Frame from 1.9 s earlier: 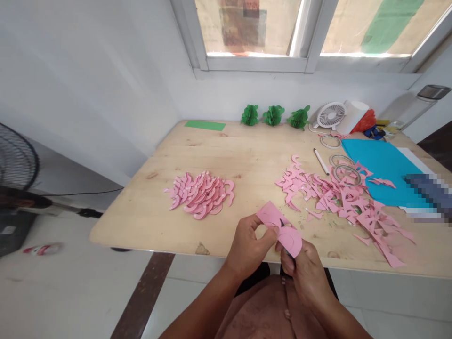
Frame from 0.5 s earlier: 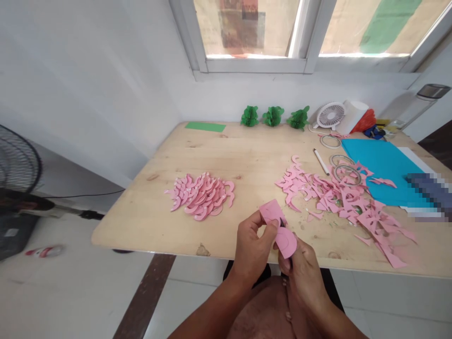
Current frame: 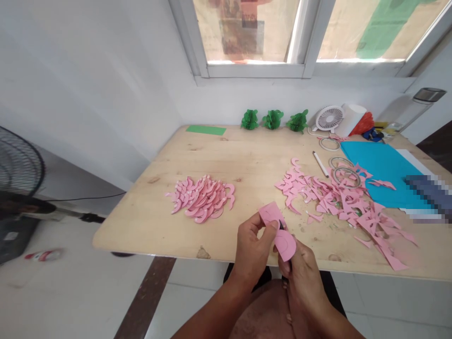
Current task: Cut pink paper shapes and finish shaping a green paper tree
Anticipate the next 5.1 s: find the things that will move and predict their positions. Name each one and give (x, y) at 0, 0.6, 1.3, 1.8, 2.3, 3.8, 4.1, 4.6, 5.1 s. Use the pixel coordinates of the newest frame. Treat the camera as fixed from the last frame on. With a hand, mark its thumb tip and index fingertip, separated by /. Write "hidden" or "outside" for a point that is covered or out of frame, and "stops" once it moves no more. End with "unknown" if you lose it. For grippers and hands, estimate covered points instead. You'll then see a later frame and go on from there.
pink paper piece with traced outline: (278, 230) (279, 230) (278, 234) (273, 234) (273, 234) (272, 236) stops
left hand: (280, 222)/(284, 225) (280, 222)/(283, 227) (278, 225)/(283, 225) (277, 223)/(279, 229) (277, 223)/(279, 229) (277, 224)/(277, 231) (277, 225)/(276, 235) stops

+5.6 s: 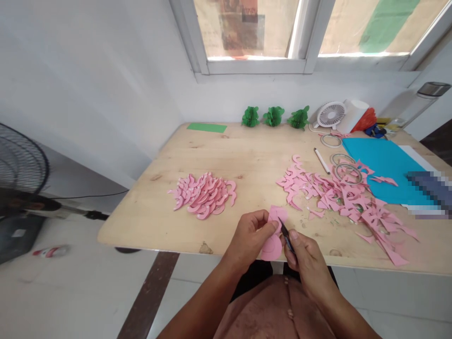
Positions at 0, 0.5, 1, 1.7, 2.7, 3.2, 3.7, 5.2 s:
left hand: (282, 221)/(277, 233) (283, 221)/(279, 233) (281, 220)/(277, 232) (281, 222)/(277, 233) (278, 220)/(273, 231) (279, 221)/(277, 232) (279, 221)/(276, 232) (277, 218)/(273, 225)
right hand: (289, 232)/(285, 254) (290, 229)/(281, 249) (290, 230)/(280, 248) (290, 232)/(280, 250) (289, 232)/(281, 252) (290, 232)/(291, 257) (290, 231)/(294, 256) (292, 232)/(296, 256)

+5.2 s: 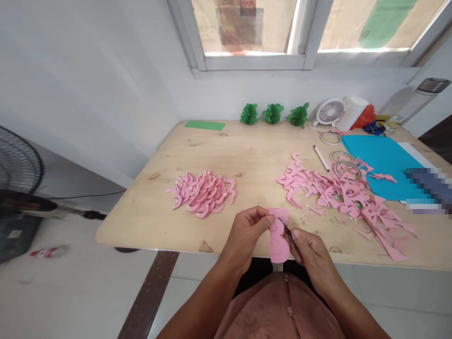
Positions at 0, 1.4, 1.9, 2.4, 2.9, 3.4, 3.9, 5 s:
pink paper piece with traced outline: (279, 235) (287, 239) (289, 236) (290, 238) (290, 238) (288, 240) (282, 239) (281, 239)
right hand: (292, 230)/(297, 254) (292, 229)/(291, 251) (293, 230)/(285, 246) (293, 230)/(285, 246) (292, 230)/(287, 248) (292, 232)/(290, 252) (291, 232)/(295, 256) (290, 233)/(292, 257)

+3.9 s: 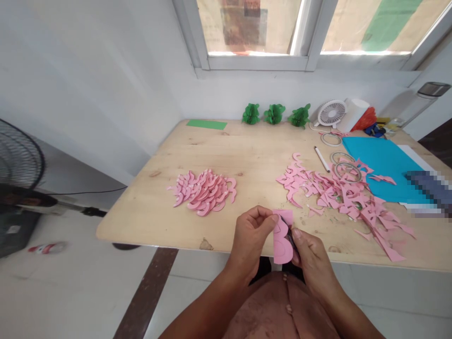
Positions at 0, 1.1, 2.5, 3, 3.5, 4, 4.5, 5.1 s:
pink paper piece with traced outline: (282, 236) (281, 237) (273, 241) (270, 241) (270, 242) (269, 242) (275, 221) (286, 217)
small black and blue snips: (292, 241) (290, 239) (289, 237) (289, 237) (290, 236) (290, 236) (299, 230) (312, 219)
left hand: (281, 216)/(276, 222) (281, 215)/(276, 222) (283, 220)/(276, 224) (281, 219)/(276, 225) (283, 219)/(278, 225) (284, 221)/(279, 226) (271, 201)/(270, 206) (275, 206)/(271, 207)
right hand: (291, 231)/(295, 255) (290, 232)/(292, 255) (292, 230)/(281, 249) (292, 230)/(282, 249) (292, 228)/(282, 247) (292, 228)/(283, 248) (302, 225)/(288, 232) (299, 223)/(300, 226)

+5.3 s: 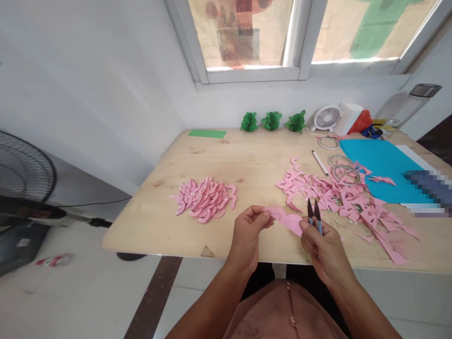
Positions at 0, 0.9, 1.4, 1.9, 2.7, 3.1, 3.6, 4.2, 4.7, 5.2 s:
pink paper piece with traced outline: (286, 220) (283, 220) (280, 214) (278, 216) (274, 209) (277, 210) stops
small black and blue snips: (315, 218) (301, 207) (300, 210) (298, 207) (292, 234) stops
left hand: (271, 213)/(269, 215) (277, 220)/(275, 221) (274, 216)/(272, 221) (275, 219)/(275, 219) (273, 212)/(270, 216) (278, 214)/(273, 218) (280, 213)/(274, 218) stops
right hand: (300, 221)/(304, 228) (290, 214)/(294, 218) (291, 212)/(299, 223) (289, 212)/(294, 220) (289, 227)/(283, 237) (292, 225)/(285, 236) (293, 224)/(285, 235) (294, 223)/(286, 235) (294, 225)/(286, 236) (293, 227)/(286, 239)

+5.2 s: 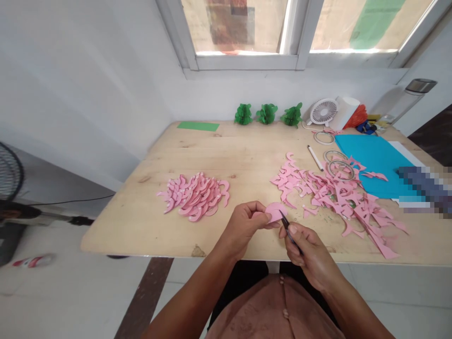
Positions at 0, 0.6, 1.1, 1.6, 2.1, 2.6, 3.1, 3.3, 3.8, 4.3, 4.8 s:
pink paper piece with traced outline: (275, 212) (272, 215) (268, 216) (271, 230) (271, 213) (263, 209) (264, 206) stops
small black and blue snips: (290, 232) (288, 234) (286, 235) (294, 222) (298, 215) (298, 225) (284, 236) (285, 233) stops
left hand: (277, 215)/(269, 219) (273, 218)/(267, 221) (270, 219)/(264, 220) (269, 236)/(266, 238) (269, 225)/(265, 219) (270, 214)/(266, 221) (270, 212)/(266, 220) (273, 212)/(270, 220) (277, 214)/(273, 220) (277, 214)/(276, 218) (278, 215)/(277, 217)
right hand: (289, 226)/(281, 239) (287, 230)/(281, 242) (286, 232)/(279, 246) (281, 229)/(283, 231) (284, 217)/(286, 221) (297, 220)/(286, 225) (285, 228)/(276, 240) stops

